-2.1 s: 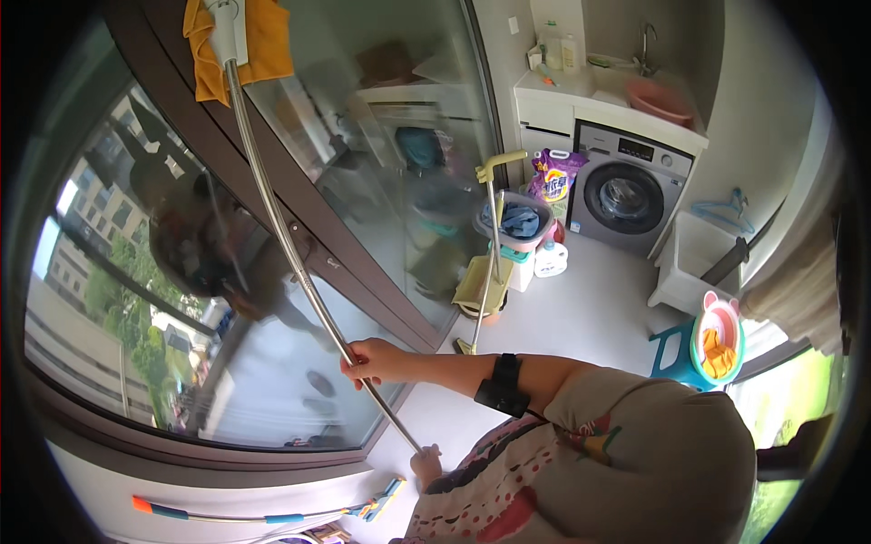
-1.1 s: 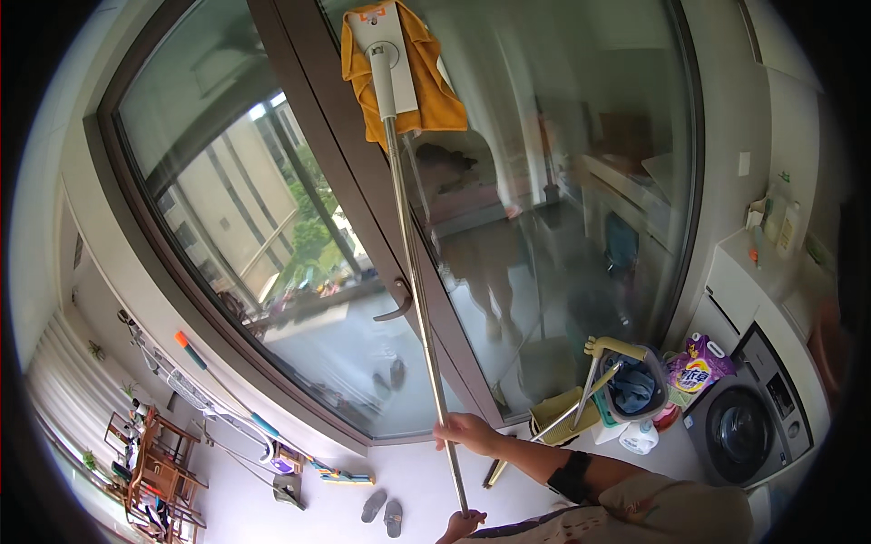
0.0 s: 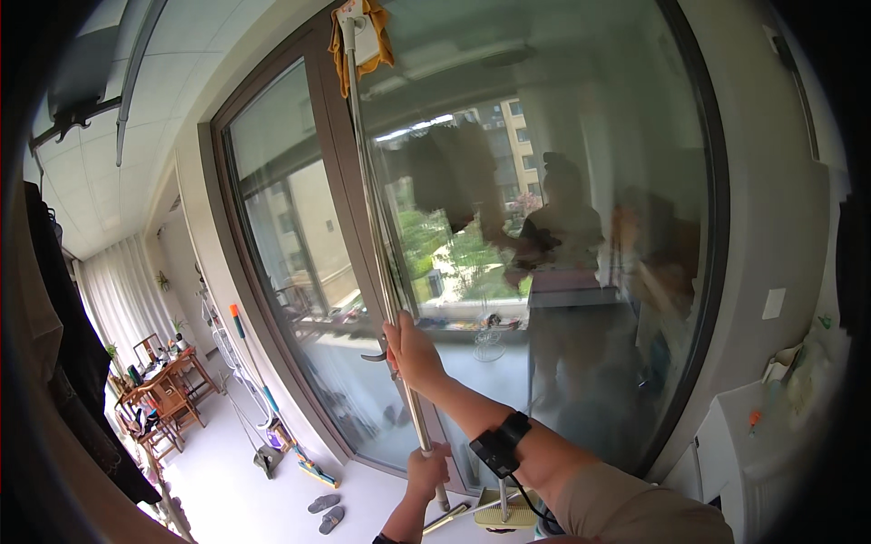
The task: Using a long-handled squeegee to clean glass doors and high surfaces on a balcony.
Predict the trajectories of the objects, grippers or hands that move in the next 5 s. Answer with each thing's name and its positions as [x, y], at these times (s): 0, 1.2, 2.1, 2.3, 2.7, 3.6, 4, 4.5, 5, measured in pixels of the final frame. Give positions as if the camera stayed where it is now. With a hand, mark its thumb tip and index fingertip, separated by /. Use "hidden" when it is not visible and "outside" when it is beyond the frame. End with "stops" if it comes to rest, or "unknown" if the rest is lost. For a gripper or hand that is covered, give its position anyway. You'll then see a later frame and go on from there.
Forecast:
long-handled flat mop with orange cloth: [380, 245] [449, 292] [499, 233] [508, 280] [572, 256] [649, 203] [660, 215] [625, 383] [550, 345]
left hand: [451, 451]/[450, 461] [452, 542]/outside [524, 475]/[526, 483] [504, 542]/outside [537, 517]/[533, 522] [576, 474]/[570, 482] [583, 475]/[571, 479] outside outside
right hand: [388, 330]/[396, 338] [428, 425]/[432, 424] [496, 292]/[502, 287] [490, 440]/[492, 435] [537, 400]/[537, 394] [614, 304]/[622, 306] [629, 310]/[633, 301] [530, 506]/[530, 506] [475, 494]/[471, 494]

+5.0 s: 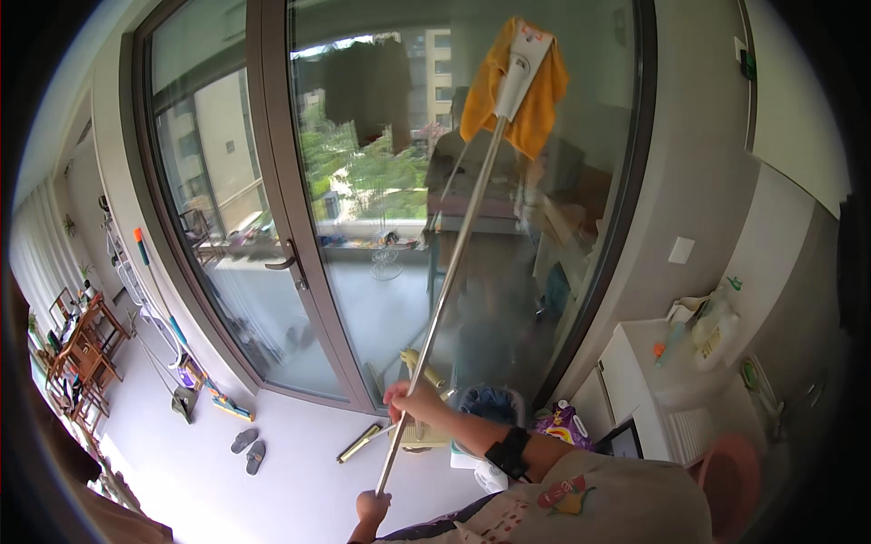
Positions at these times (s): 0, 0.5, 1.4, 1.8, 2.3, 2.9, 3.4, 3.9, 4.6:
long-handled flat mop with orange cloth: [459, 252] [367, 211] [297, 271] [324, 273] [412, 281] [446, 348] [471, 318] [465, 284] [461, 292]
left hand: [390, 496]/[386, 503] [377, 443]/[380, 452] [373, 485]/[379, 493] [374, 497]/[377, 503] [363, 514]/[357, 519] outside [386, 507]/[380, 511] [339, 471]/[334, 473] [374, 479]/[369, 480]
right hand: [395, 401]/[391, 401] [350, 292]/[356, 283] [296, 353]/[303, 355] [325, 393]/[326, 390] [360, 421]/[361, 418] [371, 469]/[373, 466] [401, 446]/[400, 441] [403, 425]/[411, 416] [407, 378]/[413, 376]

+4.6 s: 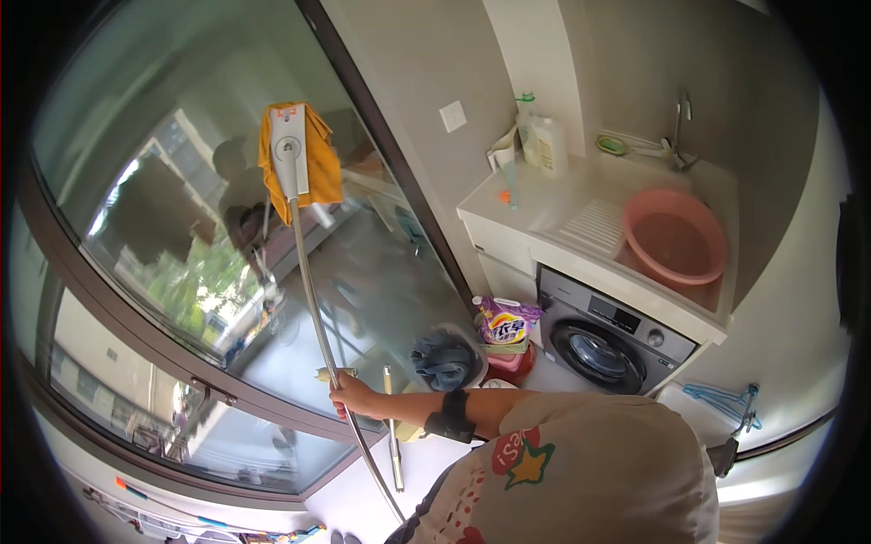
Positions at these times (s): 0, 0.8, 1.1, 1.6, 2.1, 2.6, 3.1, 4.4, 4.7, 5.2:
long-handled flat mop with orange cloth: [312, 302] [382, 248] [361, 193] [357, 97] [395, 203] [347, 28] outside [384, 12] [342, 13] [256, 49]
left hand: [409, 478]/[410, 483] [443, 456]/[445, 462] [451, 432]/[452, 439] [435, 351]/[433, 358] [472, 419]/[474, 425] [423, 229]/[422, 237] [419, 150]/[430, 146] [420, 165]/[431, 164] [384, 159]/[394, 151] [324, 227]/[335, 214]
right hand: [330, 394]/[333, 389] [385, 343]/[390, 336] [376, 270]/[378, 263] [353, 114]/[358, 122] [422, 301]/[429, 303] [346, 49]/[361, 20] [362, 4]/outside [368, 21]/[379, 10] [325, 8]/outside [247, 52]/[259, 37]

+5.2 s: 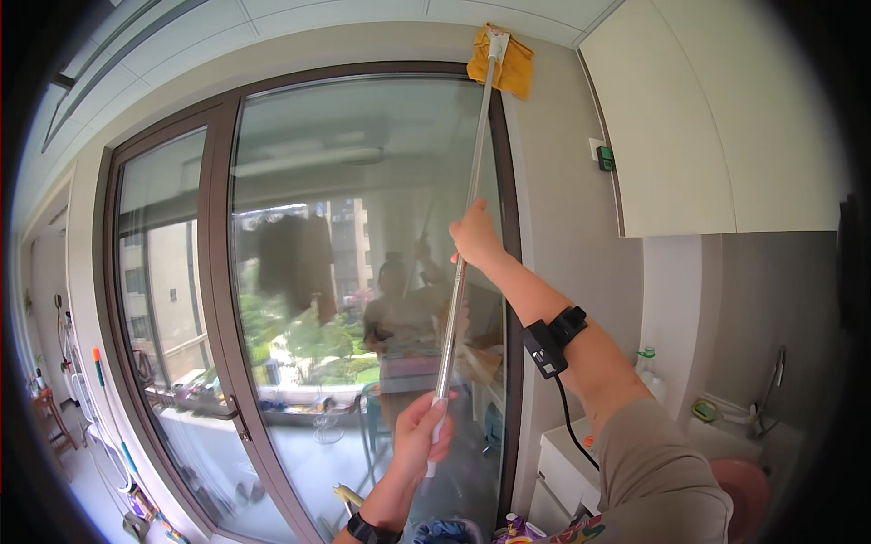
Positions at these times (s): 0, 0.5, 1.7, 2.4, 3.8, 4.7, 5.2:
long-handled flat mop with orange cloth: [467, 231] [340, 241] [377, 260] [556, 255] [535, 415] [670, 366] [688, 277]
left hand: [441, 403]/[454, 398] [335, 439]/[354, 432] [396, 453]/[414, 474] [521, 402]/[526, 425] outside outside [669, 447]/[658, 468]
right hand: [457, 224]/[471, 216] [334, 254]/[354, 232] [376, 269]/[388, 257] [541, 245]/[555, 240] [466, 532]/[471, 527] [590, 501]/[599, 492] [680, 302]/[682, 312]

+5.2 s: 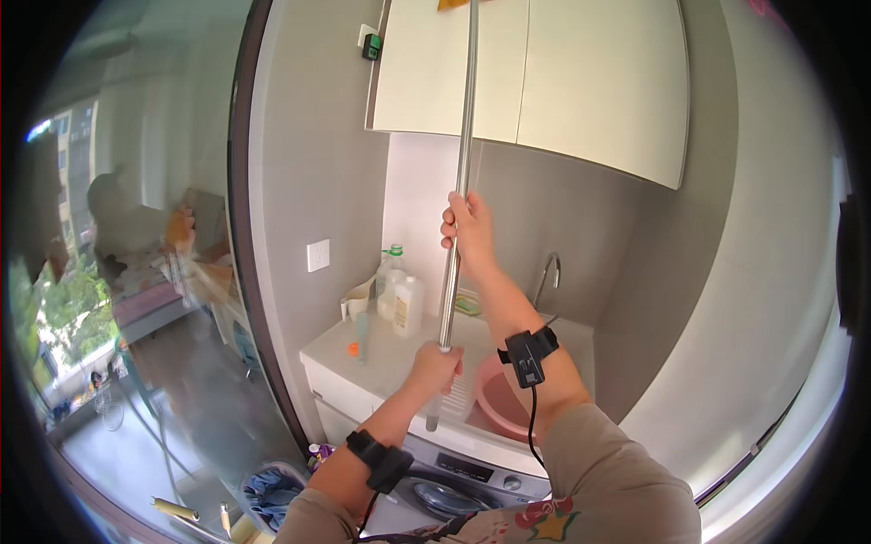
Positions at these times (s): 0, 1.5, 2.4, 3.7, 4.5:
long-handled flat mop with orange cloth: [463, 177] [453, 132] [369, 125] [386, 261] [451, 294]
left hand: [460, 354]/[455, 377] [406, 317]/[413, 341] [355, 286]/[367, 314] [380, 503]/[366, 510] [396, 528]/[384, 533]
right hand: [453, 201]/[455, 213] [425, 203]/[435, 211] [363, 191]/[373, 195] [351, 386]/[358, 377] [399, 397]/[403, 405]

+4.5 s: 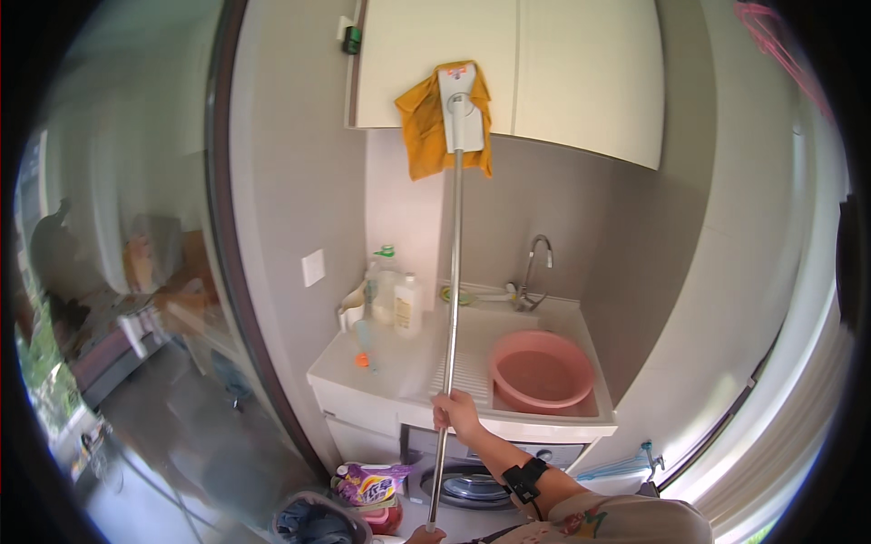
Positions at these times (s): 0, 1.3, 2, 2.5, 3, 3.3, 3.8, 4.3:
long-handled flat mop with orange cloth: [455, 286] [619, 207] [660, 160] [612, 136] [516, 128] [547, 147] [624, 176] [533, 241]
left hand: [444, 526]/[434, 534] [520, 445]/[511, 451] [605, 345]/[609, 370] [542, 314]/[541, 337] [486, 335]/[492, 359] [543, 364]/[544, 391] [541, 381]/[533, 391] [455, 481]/[443, 487]
right hand: [434, 398]/[439, 404] [590, 260]/[591, 264] [643, 204]/[655, 181] [588, 172]/[599, 163] [501, 183]/[515, 165] [542, 225]/[554, 206] [587, 259]/[596, 245] [469, 401]/[481, 394]

